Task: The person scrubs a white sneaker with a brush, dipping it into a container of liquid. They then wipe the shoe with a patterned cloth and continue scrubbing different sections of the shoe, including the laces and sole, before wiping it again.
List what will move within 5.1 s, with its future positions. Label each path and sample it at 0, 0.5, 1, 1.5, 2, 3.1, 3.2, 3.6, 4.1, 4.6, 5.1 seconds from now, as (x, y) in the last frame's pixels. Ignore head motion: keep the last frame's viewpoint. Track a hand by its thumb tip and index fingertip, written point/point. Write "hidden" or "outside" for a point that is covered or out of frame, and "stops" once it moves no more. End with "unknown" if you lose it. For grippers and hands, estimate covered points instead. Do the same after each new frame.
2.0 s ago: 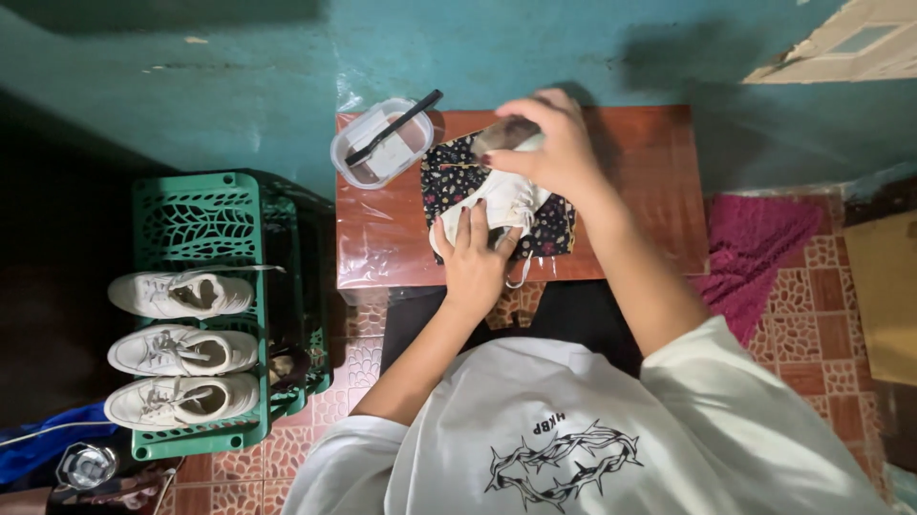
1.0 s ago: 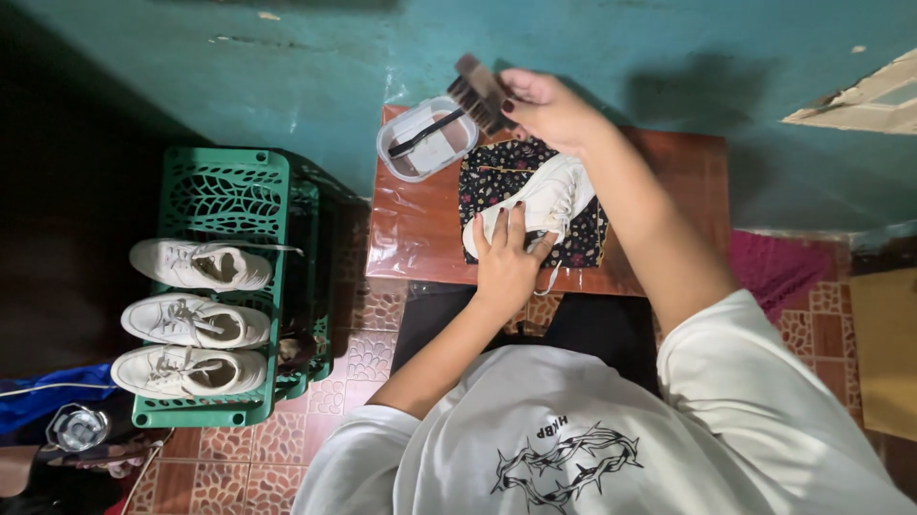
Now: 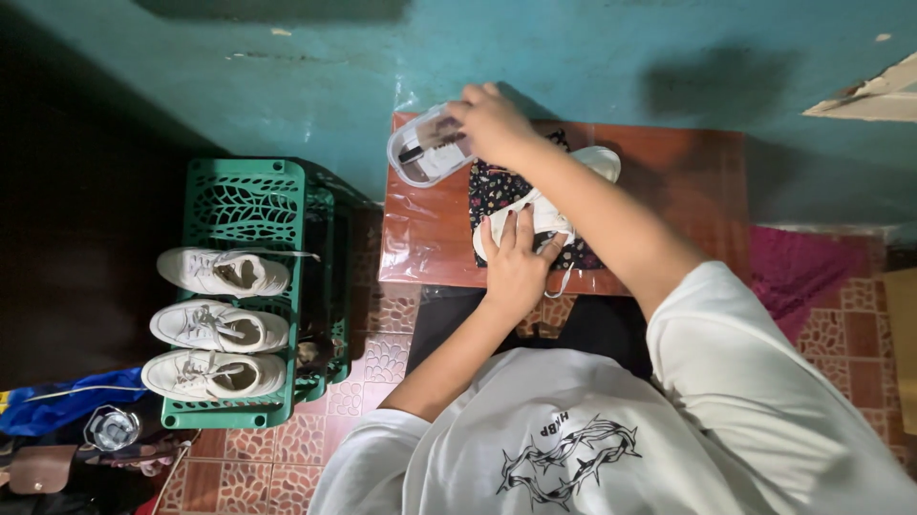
wooden shoe brush: (450, 130) (446, 144) (459, 135) (481, 139) (603, 212) (588, 241) (609, 218) (596, 233) (601, 227) (609, 213) (611, 213)
white sneaker: (546, 212) (542, 206) (542, 209) (551, 211) (558, 203) stops
right hand: (476, 142)/(446, 113) (465, 150)/(443, 129) (484, 140)/(467, 118) (505, 145)/(491, 123) (626, 229)/(603, 208) (611, 254)/(589, 240) (631, 235)/(610, 216) (617, 249)/(593, 234) (621, 243)/(599, 228) (629, 233)/(607, 216) (638, 227)/(609, 215)

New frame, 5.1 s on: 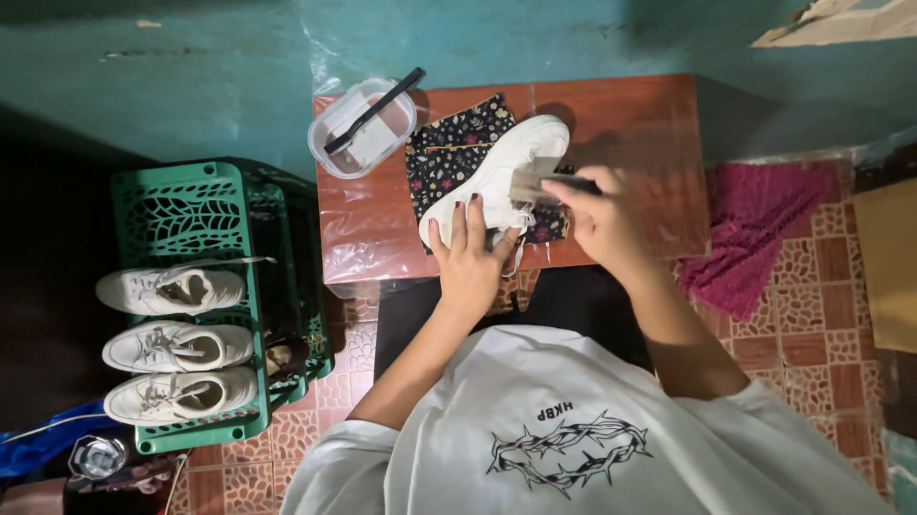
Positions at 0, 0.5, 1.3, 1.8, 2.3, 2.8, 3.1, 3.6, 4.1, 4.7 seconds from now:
wooden shoe brush: (549, 186) (541, 196) (531, 218) (545, 186) (522, 209) (531, 193) (529, 192) (524, 205) (531, 198) (527, 196)
right hand: (579, 198)/(546, 189) (569, 207)/(538, 200) (556, 223)/(528, 220) (572, 203)/(545, 189) (552, 211)/(518, 208) (551, 199)/(526, 196) (554, 199)/(529, 196) (550, 209)/(520, 208) (557, 200)/(526, 196) (551, 203)/(523, 199)

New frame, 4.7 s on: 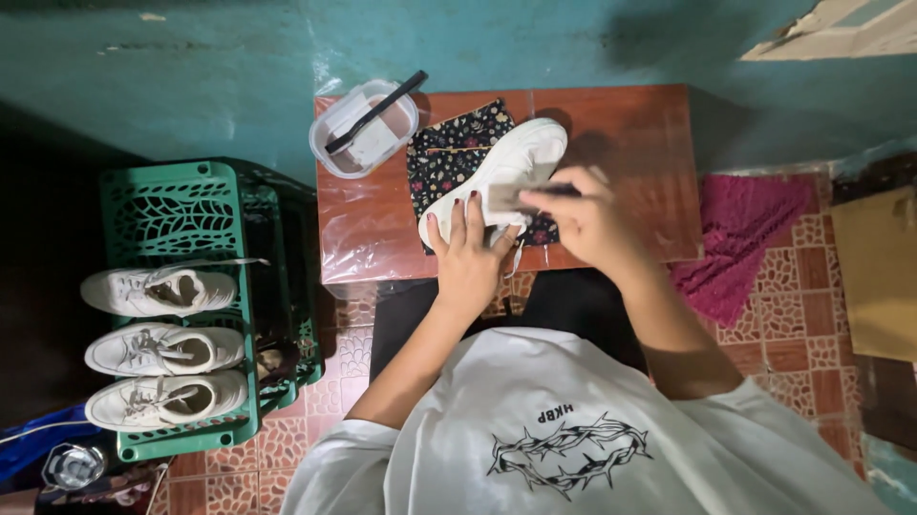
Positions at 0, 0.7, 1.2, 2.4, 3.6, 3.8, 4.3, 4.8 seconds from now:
wooden shoe brush: (529, 196) (559, 164) (544, 181) (534, 202) (554, 181) (566, 171) (552, 177) (541, 195)
right hand: (551, 203)/(524, 198) (586, 183)/(559, 169) (567, 197)/(543, 182) (563, 209)/(532, 205) (580, 193)/(552, 186) (592, 187)/(571, 175) (574, 193)/(552, 177) (565, 203)/(545, 194)

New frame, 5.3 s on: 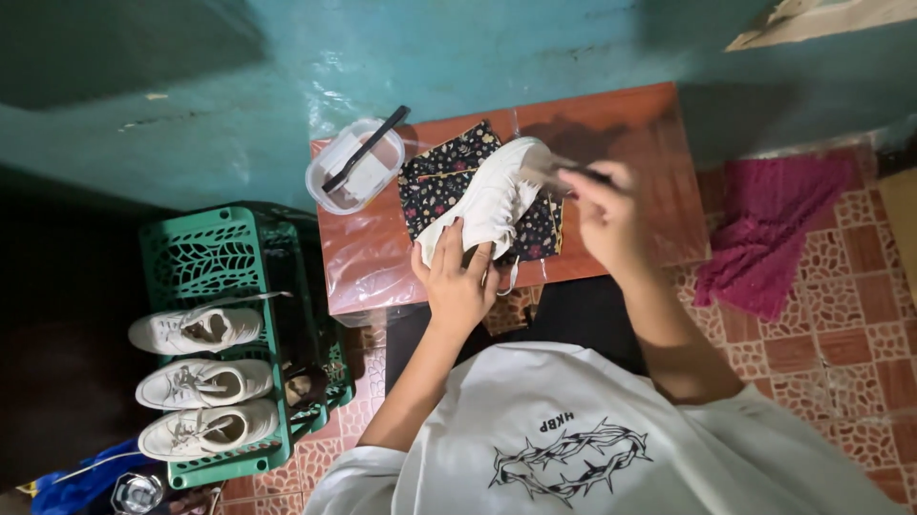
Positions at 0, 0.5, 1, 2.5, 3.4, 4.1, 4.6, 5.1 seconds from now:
wooden shoe brush: (560, 172) (535, 192) (520, 202) (534, 194) (523, 197) (517, 227) (515, 225) (511, 221)
right hand: (581, 191)/(563, 176) (557, 208)/(530, 197) (536, 223)/(522, 201) (552, 214)/(538, 194) (551, 201)/(524, 197) (547, 222)/(517, 231) (546, 223)/(518, 232) (535, 222)/(512, 227)

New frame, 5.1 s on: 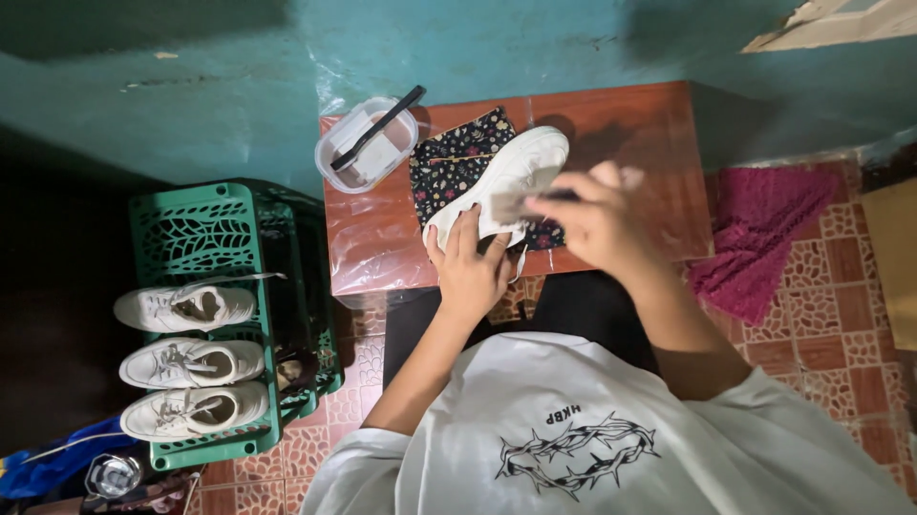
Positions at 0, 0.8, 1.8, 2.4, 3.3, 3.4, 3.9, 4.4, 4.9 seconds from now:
wooden shoe brush: (530, 205) (553, 167) (538, 185) (550, 167) (546, 193) (549, 186) (550, 195) (632, 140) (611, 167)
white sneaker: (500, 189) (501, 190) (500, 190) (501, 191) (501, 192) (500, 192) (502, 193) (491, 184) (467, 170)
left hand: (502, 249)/(506, 235) (502, 247)/(504, 230) (503, 254)/(505, 234) (503, 252)/(504, 234) (502, 251)/(505, 232) (503, 252)/(504, 233) (507, 254)/(508, 239) (484, 245)/(478, 224) (474, 227)/(456, 195)
right hand: (555, 206)/(531, 210) (583, 179)/(555, 169) (568, 190)/(541, 183) (579, 177)/(555, 170) (564, 198)/(555, 191) (567, 191)/(559, 181) (579, 188)/(561, 194) (640, 154)/(646, 130) (619, 179)/(629, 167)

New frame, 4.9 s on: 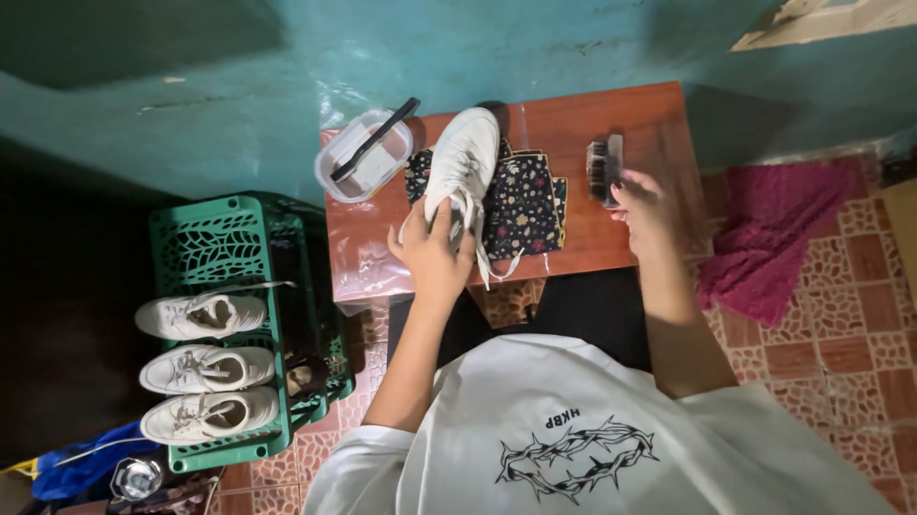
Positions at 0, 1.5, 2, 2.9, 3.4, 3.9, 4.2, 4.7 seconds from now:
black floral cloth: (494, 196) (494, 196) (472, 179) (471, 175) (496, 186) (486, 192) (477, 174) (491, 189)
left hand: (467, 233)/(448, 202) (480, 262)/(471, 225) (486, 256)/(485, 243) (468, 262)/(471, 237) (453, 257)/(457, 225) (449, 257)/(452, 221) (467, 269)/(474, 241) (452, 255)/(455, 221)
right hand: (614, 181)/(625, 169) (533, 242)/(555, 230) (502, 224)/(492, 211) (483, 229)/(475, 222) (533, 208)/(533, 213) (522, 215)/(522, 216) (491, 218)/(481, 214) (537, 203)/(539, 203)

